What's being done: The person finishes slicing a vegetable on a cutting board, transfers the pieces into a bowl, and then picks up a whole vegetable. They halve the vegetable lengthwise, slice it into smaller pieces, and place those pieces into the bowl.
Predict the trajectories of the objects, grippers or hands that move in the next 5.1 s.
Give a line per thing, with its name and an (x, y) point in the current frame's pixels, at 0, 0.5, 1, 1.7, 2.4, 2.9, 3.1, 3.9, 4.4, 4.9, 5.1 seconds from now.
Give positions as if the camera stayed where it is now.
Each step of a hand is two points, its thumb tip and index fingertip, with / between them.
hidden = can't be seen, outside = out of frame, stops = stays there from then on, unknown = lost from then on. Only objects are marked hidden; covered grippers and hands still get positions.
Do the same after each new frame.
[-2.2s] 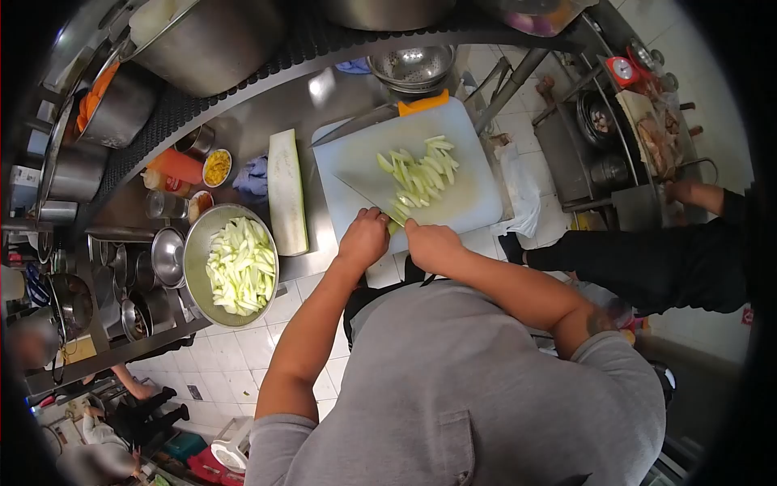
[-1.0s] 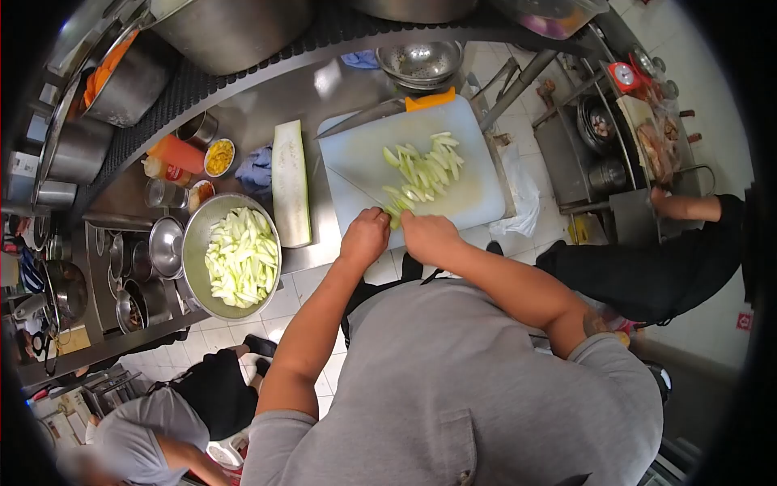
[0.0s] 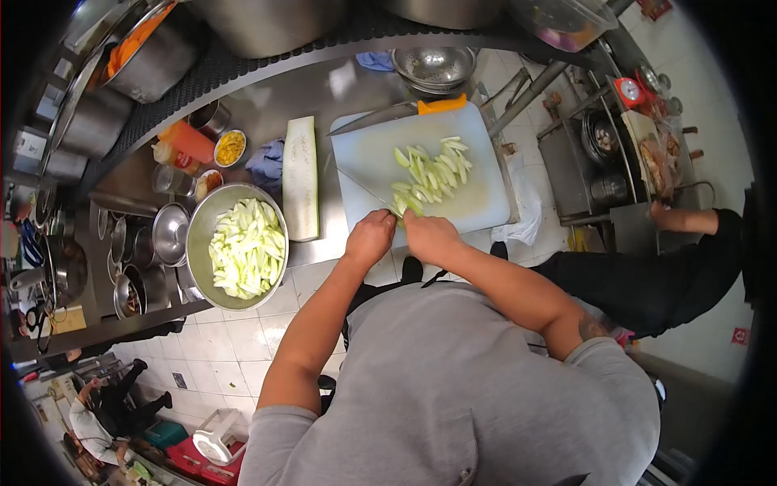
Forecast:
chef's knife with orange handle: (386, 205) (391, 211) (391, 211) (398, 182) (426, 190) (428, 189) (427, 187) (392, 117) (402, 128) stops
large metal bowl of sliced gourd: (238, 247) (238, 247) (238, 247) (238, 247) (238, 247) (238, 247) (238, 247) (238, 247) (242, 253) (268, 329) (281, 332)
pile of pale green gourd slices: (431, 174) (431, 174) (431, 174) (431, 174) (431, 174) (431, 174) (431, 174) (431, 174) (431, 174) (416, 173) (411, 175)
left hand: (391, 229)/(390, 226) (390, 225)/(389, 222) (390, 226)/(389, 222) (402, 217)/(402, 209) (423, 205)/(432, 176) (404, 202)/(414, 175) (400, 193)/(408, 165) (217, 318)/(208, 330) (254, 306)/(252, 297) (285, 379)/(280, 370) (300, 377)/(297, 371)
right hand: (416, 238)/(415, 228) (422, 240)/(422, 230) (423, 243)/(422, 234) (426, 214)/(429, 205) (449, 204)/(455, 192) (458, 201)/(461, 188) (458, 200)/(460, 186) (420, 137)/(423, 120) (452, 134)/(455, 131) (432, 176)/(439, 143) (424, 188)/(427, 151)

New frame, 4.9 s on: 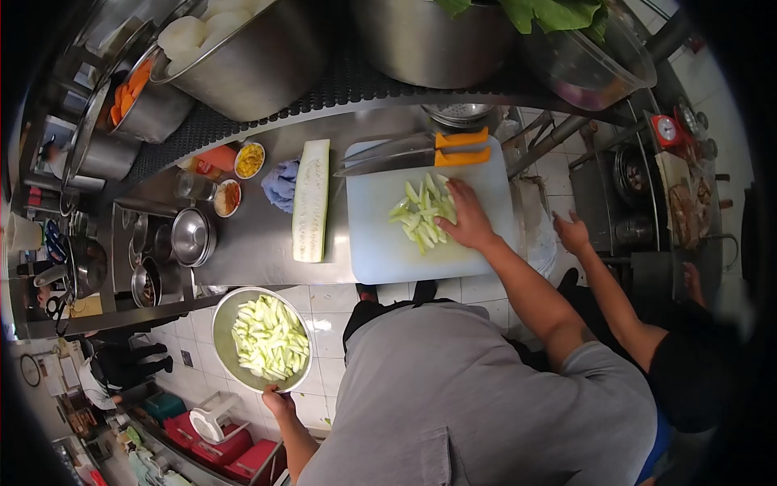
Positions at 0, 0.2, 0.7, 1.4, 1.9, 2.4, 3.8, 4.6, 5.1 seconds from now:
large metal bowl of sliced gourd: (262, 339) (274, 344) (306, 329) (350, 321) (395, 310) (399, 312) (397, 315) (370, 344) (252, 337)
pile of pale green gourd slices: (424, 211) (417, 214) (419, 215) (413, 225) (408, 243) (399, 293) hidden hidden hidden
left hand: (273, 383)/(271, 375) (288, 385)/(287, 378) (310, 368)/(309, 360) (348, 362)/(347, 357) (380, 347)/(378, 339) (386, 347)/(386, 341) (388, 357)/(385, 349) (371, 386)/(367, 380) (287, 377)/(282, 369)
right hand: (437, 219)/(450, 183) (426, 231)/(434, 192) (428, 230)/(427, 192) (419, 235)/(397, 197) (412, 261)/(382, 232) (399, 334)/(369, 314) (413, 228)/(410, 220) (377, 329)/(369, 330) (458, 178)/(448, 164)

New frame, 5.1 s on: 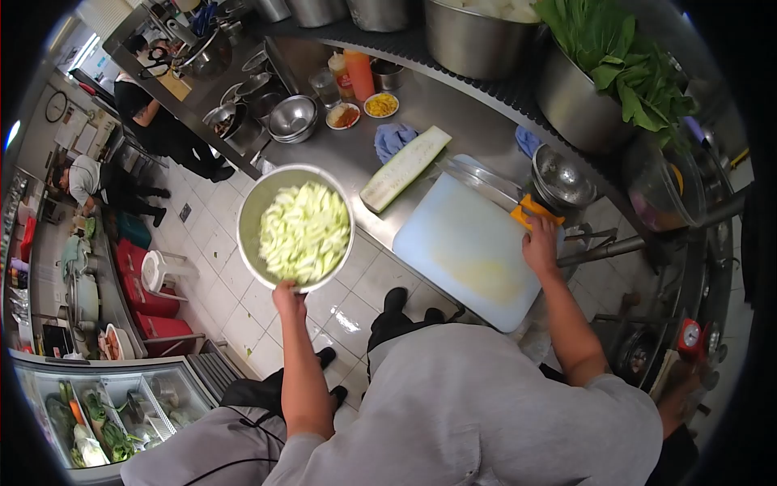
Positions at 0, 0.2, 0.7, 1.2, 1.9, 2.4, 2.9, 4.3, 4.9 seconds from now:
chef's knife with orange handle: (504, 203) (504, 203) (493, 237) (497, 254) (517, 273) (533, 273) (498, 245) (463, 226) (460, 221)
large metal bowl of sliced gourd: (295, 227) (317, 180) (327, 164) stops
long peeled green gourd piece: (404, 169) (404, 169) (404, 169) (412, 158) (458, 225) (476, 245) (475, 245) (456, 235) (459, 233)
left hand: (291, 280)/(290, 271) (304, 226)/(304, 218) (304, 198)/(308, 196) (412, 184)/(411, 154) (455, 240)/(459, 224) (480, 246)/(473, 244) (405, 199)/(401, 200) (460, 175)/(456, 167) (461, 168)/(456, 153)
right hand: (528, 235)/(530, 220) (528, 228)/(527, 213) (508, 271)/(515, 252) (501, 281)/(513, 273) (528, 302)/(535, 295) (545, 304)/(550, 298) (518, 276)/(520, 267) (484, 249)/(482, 245) (480, 239)/(477, 240)

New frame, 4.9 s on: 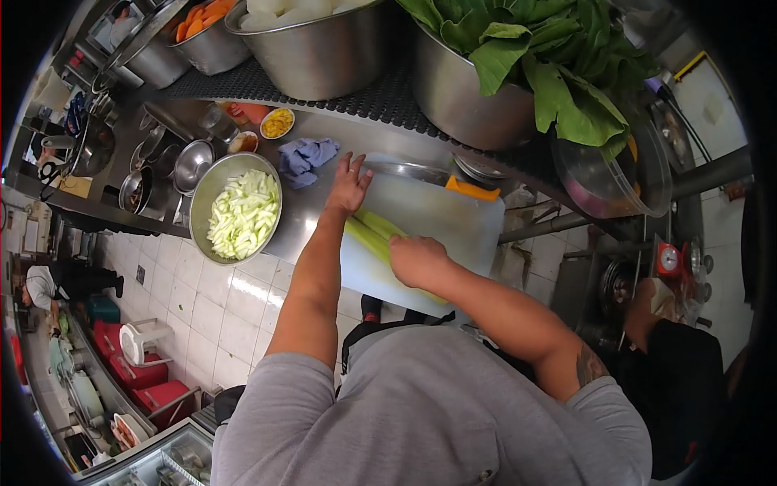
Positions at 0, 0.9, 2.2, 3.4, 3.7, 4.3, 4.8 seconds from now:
chef's knife with orange handle: (380, 233) (391, 244) (440, 279) (488, 302) (511, 299) (388, 247) (389, 248)
long peeled green gourd piece: (386, 241) (390, 251) (408, 257) (403, 258) (404, 258) (392, 258) (394, 255)
left hand: (370, 172)/(362, 155) (383, 258)/(396, 223) (373, 254)/(393, 226) (379, 274)/(385, 254) (380, 276)/(382, 251) (343, 252)/(330, 238) (349, 247)/(335, 234)
right hand: (402, 253)/(402, 251) (410, 263)/(408, 254) (472, 304)/(470, 295) (531, 333)/(535, 328) (533, 328)/(538, 324) (406, 256)/(407, 248) (411, 262)/(409, 249)

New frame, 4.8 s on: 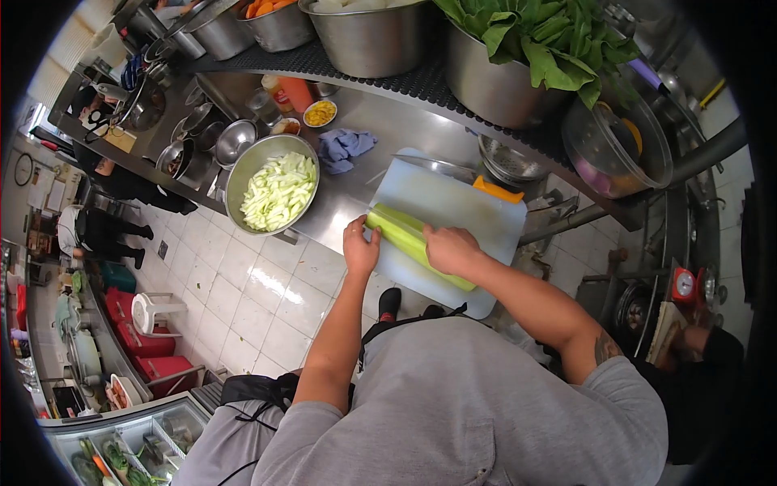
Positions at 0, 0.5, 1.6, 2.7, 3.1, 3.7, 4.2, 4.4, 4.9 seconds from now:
chef's knife with orange handle: (415, 232) (420, 240) (525, 310) (510, 283) (501, 293) (491, 299) (478, 287) stops
long peeled green gourd piece: (419, 244) (419, 245) (428, 248) (431, 238) (435, 239) (432, 232) (421, 246) stops
left hand: (377, 230)/(366, 217) (376, 231)/(365, 219) (398, 253)/(405, 229) (342, 184)/(333, 177) (411, 243)/(428, 220) (442, 250)/(455, 225) (435, 262)/(445, 243) stops
right hand: (435, 246)/(434, 235) (443, 252)/(441, 242) (556, 337)/(561, 332) (515, 312)/(519, 312) (503, 316)/(509, 312) (484, 313)/(478, 322) (477, 295)/(473, 305) (476, 291)/(476, 295) (473, 292)/(473, 301)

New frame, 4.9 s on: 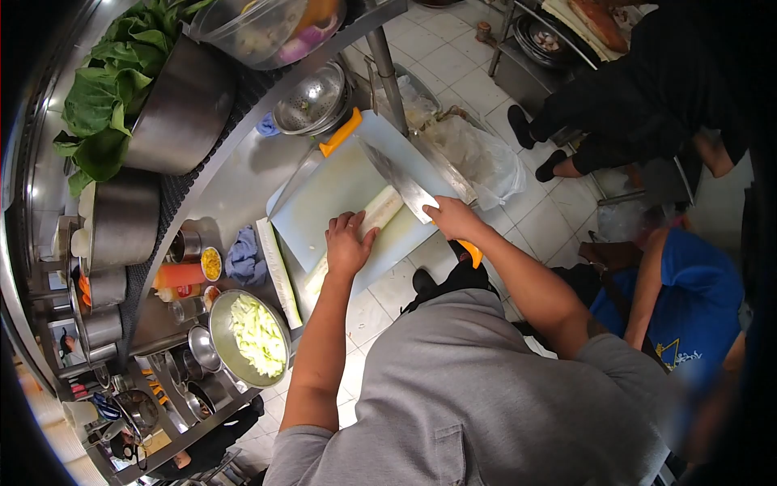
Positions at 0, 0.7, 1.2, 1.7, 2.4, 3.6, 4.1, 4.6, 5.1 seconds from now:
chef's knife with orange handle: (419, 199) (414, 198) (420, 212) (413, 217) (414, 223) (402, 238) (408, 227) (395, 251) (389, 253)
long peeled green gourd piece: (356, 237) (355, 238) (356, 237) (354, 236) (362, 229) (362, 231) (364, 216) (367, 213) (362, 218)
left hand: (374, 231)/(362, 213) (375, 232)/(361, 214) (373, 231)/(362, 214) (368, 240)/(355, 215) (365, 248)/(350, 223) (345, 272)/(329, 252) (352, 256)/(334, 239) (351, 260)/(335, 243) (334, 270)/(328, 263)
right hand: (424, 207)/(436, 210) (421, 204)/(432, 205) (424, 222)/(437, 225) (413, 224)/(428, 226) (415, 230)/(429, 234) (405, 248)/(417, 249) (411, 236)/(425, 236) (400, 261)/(412, 262) (394, 264)/(408, 264)

